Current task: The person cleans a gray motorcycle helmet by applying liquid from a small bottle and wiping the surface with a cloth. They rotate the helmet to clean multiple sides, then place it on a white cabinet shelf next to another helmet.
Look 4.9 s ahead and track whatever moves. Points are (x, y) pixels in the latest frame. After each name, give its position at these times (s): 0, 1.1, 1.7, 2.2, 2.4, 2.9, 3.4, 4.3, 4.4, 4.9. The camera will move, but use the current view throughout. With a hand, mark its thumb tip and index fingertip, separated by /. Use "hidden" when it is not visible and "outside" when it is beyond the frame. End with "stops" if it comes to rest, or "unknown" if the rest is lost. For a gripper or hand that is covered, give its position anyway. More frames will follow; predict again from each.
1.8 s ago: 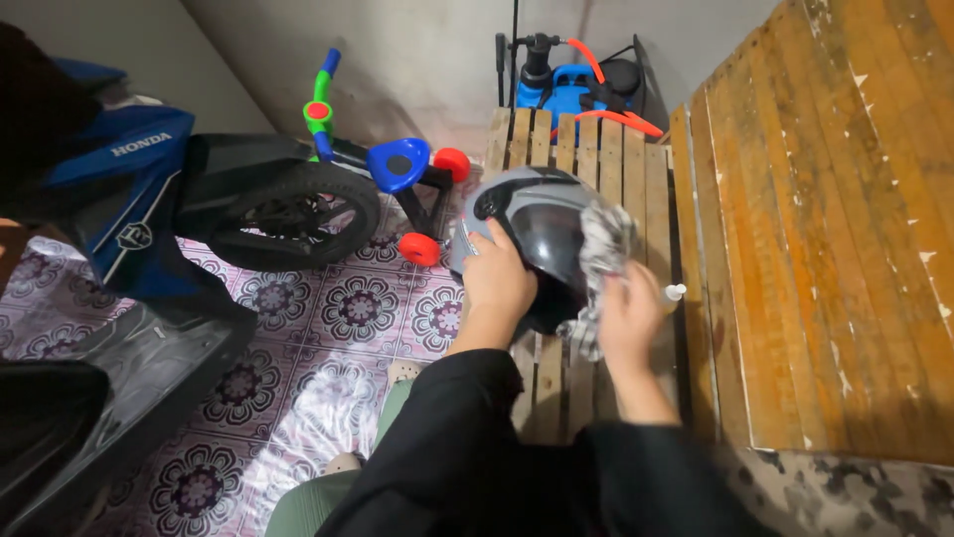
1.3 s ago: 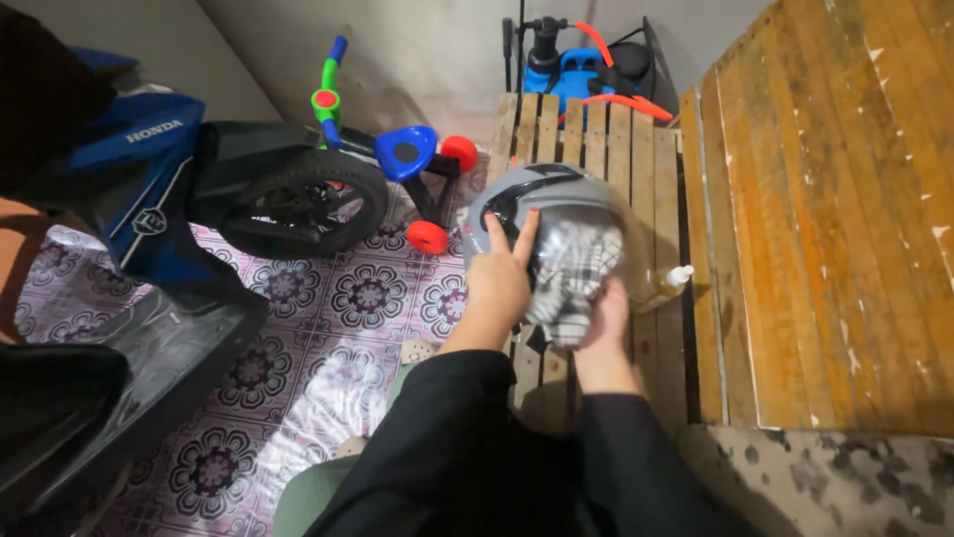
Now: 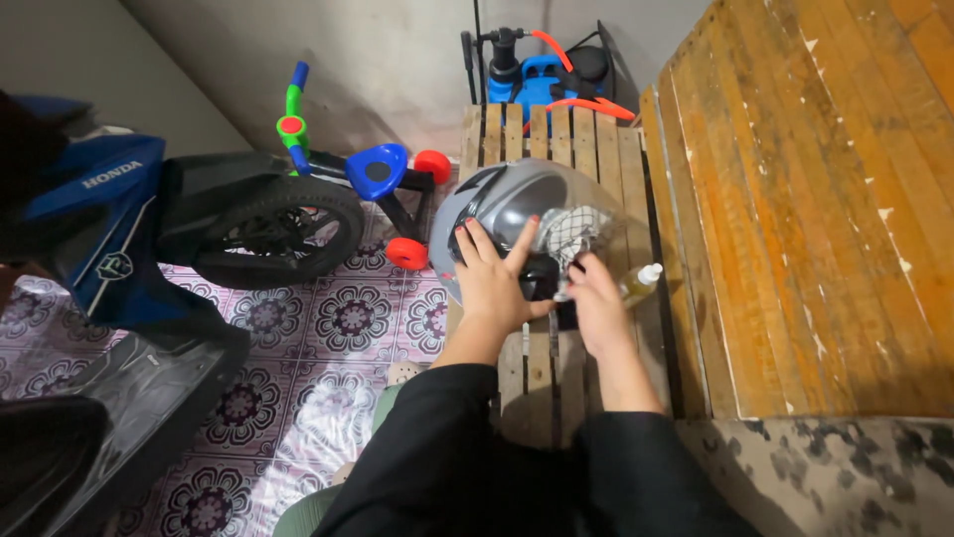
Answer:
gray motorcycle helmet with clear visor: (517, 234) (522, 231) (522, 235) (516, 234) (510, 235) (519, 243) (524, 246) (538, 254) (533, 251) (514, 233)
gray and white checkered cloth: (572, 239) (535, 227) (578, 248) (604, 212) (565, 215) (589, 224) (570, 231) (576, 217) (581, 217) (568, 244)
left hand: (546, 308)/(526, 213) (551, 310)/(537, 215) (551, 313)/(534, 217) (543, 313)/(507, 231) (539, 312)/(494, 229) (524, 323)/(483, 230) (521, 273)/(498, 213) (565, 302)/(508, 209) (561, 301)/(506, 211) (496, 239)/(451, 209)
right hand: (570, 287)/(570, 244) (545, 262)/(539, 231) (572, 271)/(574, 258) (572, 216)/(587, 192) (508, 244)/(501, 220) (558, 226)/(560, 202) (533, 254)/(531, 223) (573, 233)/(577, 203) (584, 213)/(592, 190) (571, 242)/(582, 218)

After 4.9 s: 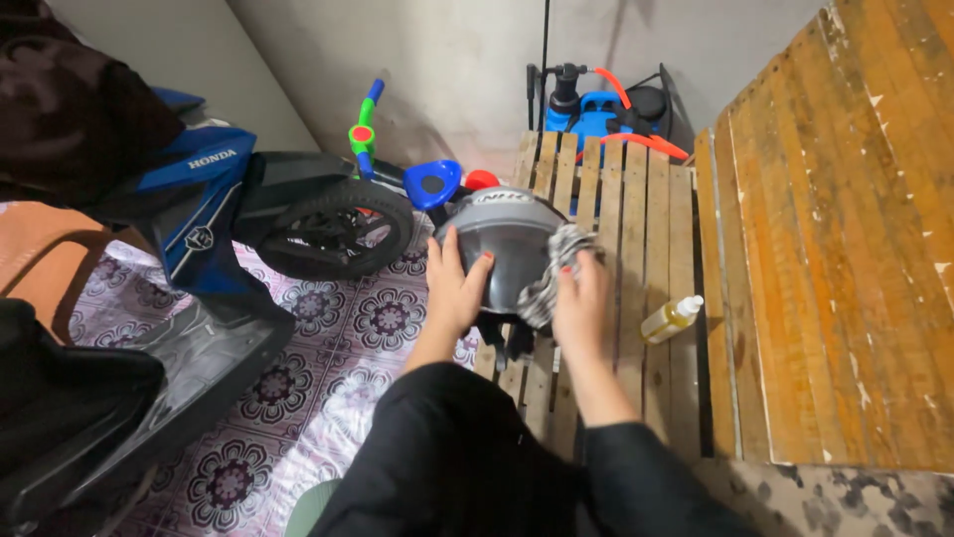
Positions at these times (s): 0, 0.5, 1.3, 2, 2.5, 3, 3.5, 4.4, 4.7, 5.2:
gray motorcycle helmet with clear visor: (507, 257) (499, 256) (495, 282) (503, 278) (508, 270) (503, 263) (498, 263) (490, 255) (493, 257) (505, 262)
gray and white checkered cloth: (558, 272) (547, 244) (528, 286) (545, 272) (550, 234) (579, 268) (527, 270) (499, 254) (530, 233) (544, 223)
left hand: (489, 260)/(449, 228) (469, 260)/(446, 234) (494, 251)/(482, 230) (493, 252)/(478, 230) (510, 268)/(460, 234) (475, 256)/(435, 237) (470, 264)/(446, 241) (480, 302)/(443, 253) (471, 306)/(449, 247) (470, 311)/(446, 257)
right hand: (560, 270)/(572, 248) (551, 239)/(562, 218) (518, 304)/(520, 278) (540, 294)/(553, 267) (534, 249)/(546, 223) (578, 272)/(580, 257) (514, 297)/(522, 271) (495, 305)/(479, 277) (532, 257)/(533, 233) (552, 232)/(555, 209)

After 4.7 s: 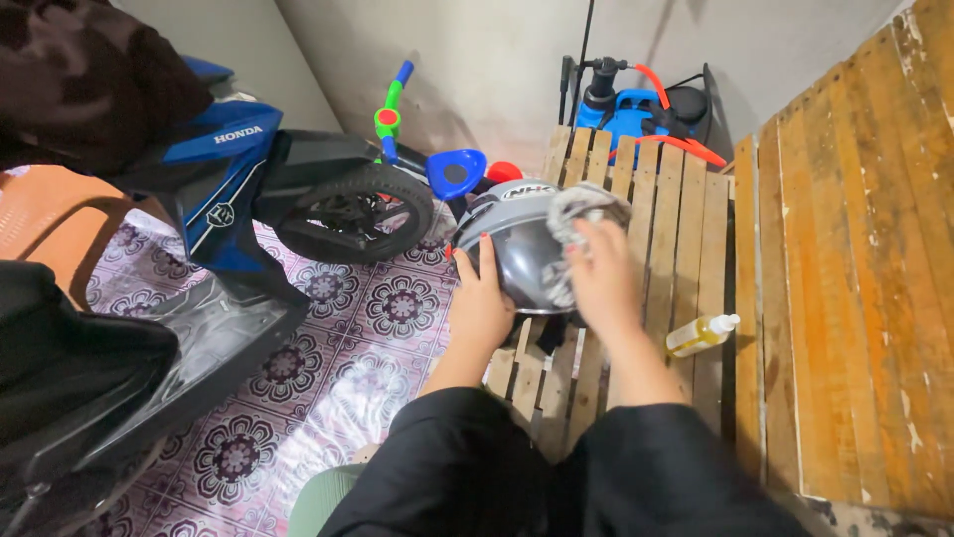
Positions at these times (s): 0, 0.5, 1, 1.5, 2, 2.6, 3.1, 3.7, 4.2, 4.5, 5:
gray motorcycle helmet with clear visor: (525, 251) (538, 256) (532, 257) (533, 244) (534, 256) (525, 254) (509, 254) (367, 296) (211, 410) (146, 476) outside
gray and white checkered cloth: (581, 231) (595, 222) (583, 225) (558, 225) (613, 228) (612, 349) (612, 349) (612, 349) hidden hidden hidden
left hand: (499, 297)/(481, 237) (497, 303)/(477, 247) (492, 302)/(473, 247) (487, 295)/(471, 241) (483, 297)/(469, 243) (487, 295)/(458, 243) (491, 320)/(440, 288) (354, 363)/(294, 338) (230, 482)/(163, 487) outside outside
right hand: (568, 254)/(571, 229) (590, 229)/(595, 206) (572, 238)/(580, 214) (518, 265)/(516, 237) (609, 235)/(612, 220) (585, 320)/(613, 267) (563, 289)/(589, 259) (439, 321)/(445, 266) (296, 399)/(266, 352) (238, 449)/(197, 406) outside/(46, 519)

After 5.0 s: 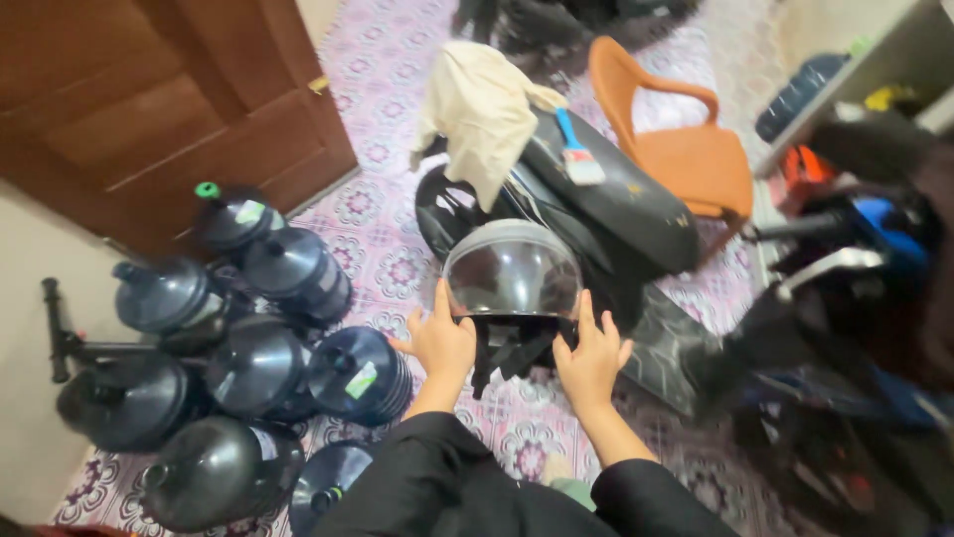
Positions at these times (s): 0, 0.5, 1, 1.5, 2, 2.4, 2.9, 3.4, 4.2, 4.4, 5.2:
gray motorcycle helmet with clear visor: (511, 283) (409, 173) (320, 87) (297, 15) outside outside outside outside outside outside outside
left hand: (466, 318)/(443, 279) (378, 226)/(345, 194) (300, 141)/(264, 115) (276, 64)/(241, 34) outside outside outside outside outside outside outside
right hand: (556, 340)/(586, 293) (464, 212)/(475, 163) (376, 110)/(376, 64) (350, 43)/(351, 2) outside outside outside outside outside outside outside

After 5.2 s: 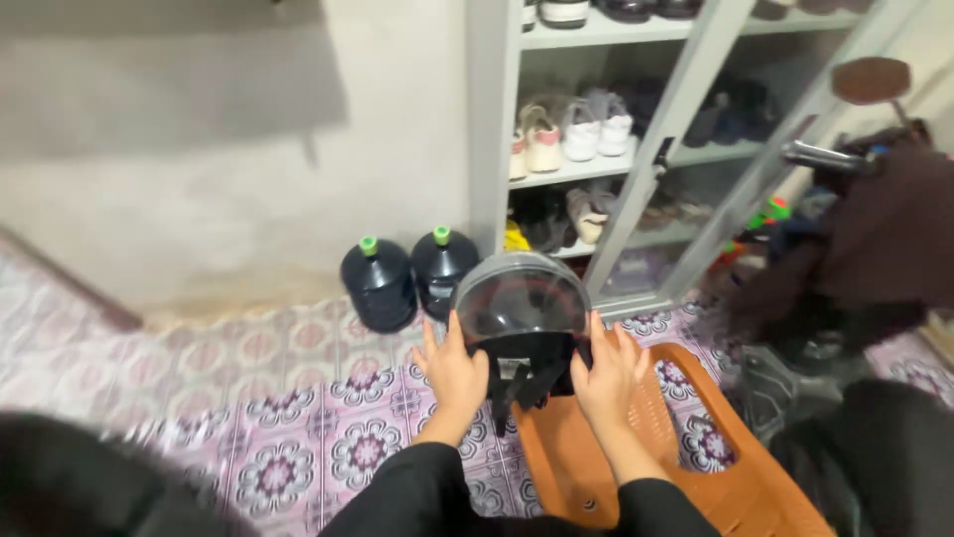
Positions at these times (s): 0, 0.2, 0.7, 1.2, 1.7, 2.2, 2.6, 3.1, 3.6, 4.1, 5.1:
gray motorcycle helmet with clear visor: (520, 312) (528, 275) (558, 249) (613, 224) (688, 190) (775, 164) (831, 133) (882, 86) (940, 44) outside outside
left hand: (480, 348)/(453, 305) (480, 308)/(461, 263) (504, 274)/(497, 223) (556, 241)/(557, 199) (638, 205)/(640, 172) (728, 172)/(729, 141) (784, 139)/(784, 111) (825, 99)/(826, 70) (881, 44)/(890, 18) outside outside
right hand: (576, 346)/(596, 307) (572, 332)/(599, 298) (590, 314)/(629, 287) (636, 281)/(674, 258) (710, 236)/(743, 215) (798, 201)/(833, 179) (857, 170)/(892, 150) (914, 117)/outside outside outside outside

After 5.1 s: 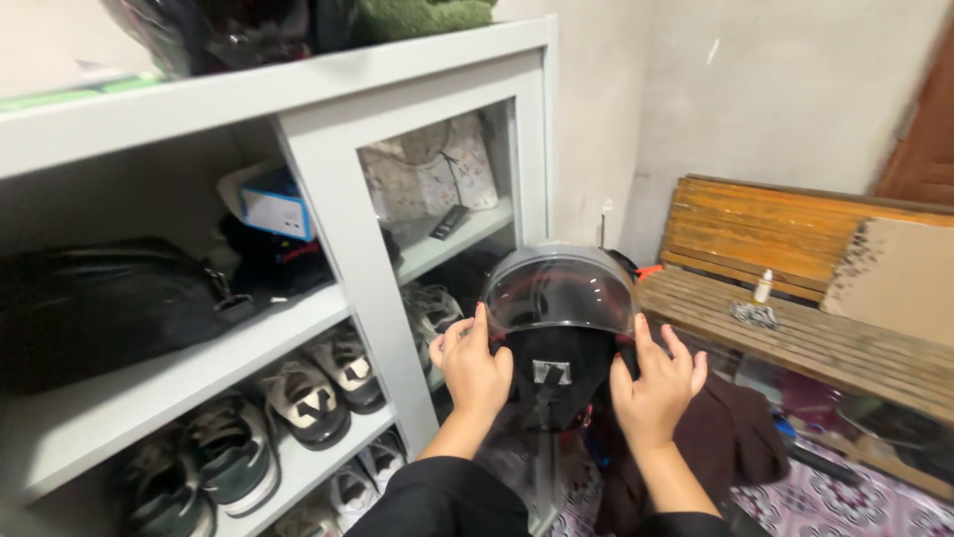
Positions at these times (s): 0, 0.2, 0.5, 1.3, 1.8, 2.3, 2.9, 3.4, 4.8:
gray motorcycle helmet with clear visor: (560, 316) (545, 293) (518, 262) (467, 177) (373, 177) (204, 235) outside outside hidden
left hand: (498, 350)/(482, 307) (479, 342)/(457, 292) (455, 321)/(421, 270) (387, 269)/(335, 206) (293, 293)/(199, 237) (108, 392)/outside outside unknown
right hand: (617, 359)/(638, 318) (607, 346)/(630, 308) (588, 311)/(607, 270) (548, 247)/(583, 200) (484, 251)/(515, 201) (370, 308)/(385, 252) (183, 437)/(182, 369) outside outside

